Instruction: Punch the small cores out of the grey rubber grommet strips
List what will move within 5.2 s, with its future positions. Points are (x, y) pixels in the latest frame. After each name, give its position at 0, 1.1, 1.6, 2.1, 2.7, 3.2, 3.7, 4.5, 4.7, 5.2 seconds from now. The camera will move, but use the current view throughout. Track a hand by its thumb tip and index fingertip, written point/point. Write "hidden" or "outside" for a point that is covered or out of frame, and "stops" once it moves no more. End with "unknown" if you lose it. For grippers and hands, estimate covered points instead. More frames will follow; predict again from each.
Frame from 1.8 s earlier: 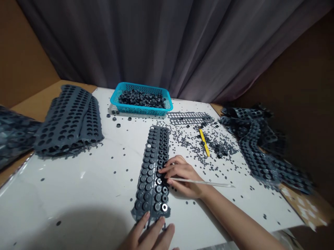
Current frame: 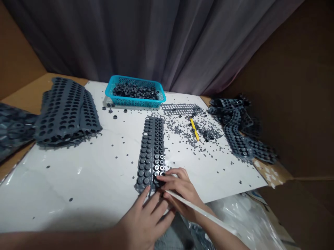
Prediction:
thin white poking stick: (198, 210) (194, 195) (192, 211) (192, 192) (189, 194) (189, 188) (190, 185) (191, 194) (191, 192) (191, 174)
left hand: (166, 232)/(174, 208) (162, 232)/(173, 208) (160, 232)/(172, 208) (162, 233)/(173, 208) (162, 232)/(173, 208) (161, 230)/(173, 208) (159, 230)/(173, 208) (161, 230)/(173, 208) (159, 227)/(173, 208) (160, 226)/(173, 208)
right hand: (166, 192)/(162, 190) (165, 182)/(165, 182) (161, 183)/(162, 185) (164, 174)/(163, 175) (165, 166)/(163, 167) (162, 170)/(161, 171) (163, 172)/(162, 171) (163, 166)/(161, 168) (166, 163)/(162, 162) (164, 170)/(162, 168)

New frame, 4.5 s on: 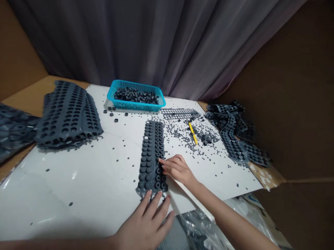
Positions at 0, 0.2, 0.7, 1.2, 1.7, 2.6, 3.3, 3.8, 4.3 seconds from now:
thin white poking stick: (192, 197) (192, 194) (192, 177) (191, 189) (189, 174) (195, 166) (187, 198) (185, 204) (188, 211)
right hand: (163, 170)/(161, 171) (167, 166)/(163, 165) (166, 173)/(164, 171) (162, 168)/(162, 169) (164, 167)/(163, 167) (178, 152)/(176, 152) (161, 192)/(156, 191) (159, 199)/(154, 193) (160, 186)/(155, 187)

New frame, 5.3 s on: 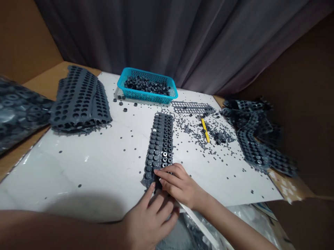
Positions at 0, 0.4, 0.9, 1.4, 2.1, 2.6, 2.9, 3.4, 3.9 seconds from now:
thin white poking stick: (192, 216) (190, 215) (193, 201) (190, 211) (190, 192) (190, 181) (190, 184) (189, 175) (188, 172)
left hand: (168, 230)/(178, 208) (168, 234)/(178, 209) (167, 230)/(178, 209) (165, 230)/(178, 209) (164, 229)/(178, 209) (165, 227)/(178, 210) (164, 227)/(177, 210) (165, 220)/(177, 209) (167, 219)/(177, 207)
right hand: (165, 186)/(160, 185) (167, 181)/(161, 179) (164, 186)/(162, 180) (164, 178)/(159, 178) (163, 176)/(161, 173) (164, 168)/(162, 165) (162, 165)/(162, 163) (163, 162)/(162, 160) (165, 150)/(164, 150)

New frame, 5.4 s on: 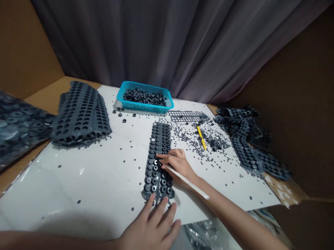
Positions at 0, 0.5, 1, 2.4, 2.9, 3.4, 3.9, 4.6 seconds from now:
thin white poking stick: (184, 180) (186, 174) (187, 168) (181, 164) (181, 159) (180, 153) (181, 149) (180, 144)
right hand: (162, 163)/(161, 163) (163, 165)/(161, 164) (166, 154)/(164, 153) (163, 148)/(162, 148) (162, 148)/(161, 148) (162, 146)/(161, 145) (163, 139)/(162, 138) (163, 134)/(162, 134)

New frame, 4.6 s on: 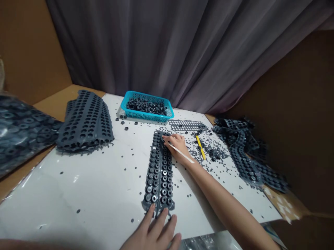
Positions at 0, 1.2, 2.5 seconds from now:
thin white poking stick: (180, 153) (177, 148) (176, 138)
right hand: (164, 142)/(163, 142) (162, 140)/(161, 140) (165, 134)/(164, 134)

